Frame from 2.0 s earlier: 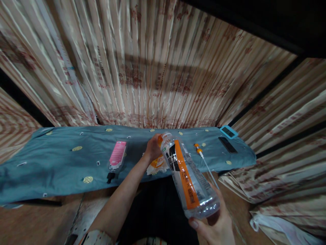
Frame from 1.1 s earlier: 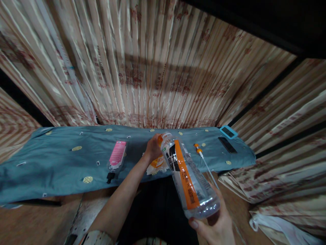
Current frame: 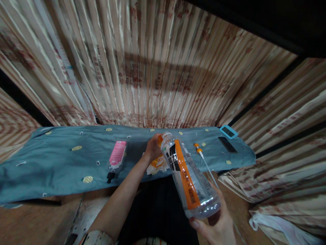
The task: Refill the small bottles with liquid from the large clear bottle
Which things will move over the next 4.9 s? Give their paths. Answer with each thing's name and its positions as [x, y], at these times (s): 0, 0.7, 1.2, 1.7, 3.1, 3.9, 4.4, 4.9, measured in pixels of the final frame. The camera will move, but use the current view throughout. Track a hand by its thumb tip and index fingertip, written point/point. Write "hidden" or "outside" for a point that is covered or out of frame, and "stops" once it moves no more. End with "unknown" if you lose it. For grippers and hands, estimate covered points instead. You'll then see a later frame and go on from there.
large clear bottle with orange and silver label: [188, 178] [188, 178] [188, 178] [188, 178] [189, 172] [199, 175] [166, 182] [135, 169]
left hand: [166, 145]/[165, 139] [166, 145]/[165, 139] [167, 145]/[166, 139] [167, 145]/[167, 139] [167, 147]/[164, 139] [160, 149]/[150, 133] [172, 220]/[164, 178] [146, 185]/[133, 173]
right hand: [191, 213]/[203, 185] [191, 213]/[203, 185] [191, 214]/[203, 185] [192, 214]/[202, 185] [205, 205]/[199, 189] [234, 208]/[204, 185] [196, 207]/[173, 195] [154, 183]/[145, 183]

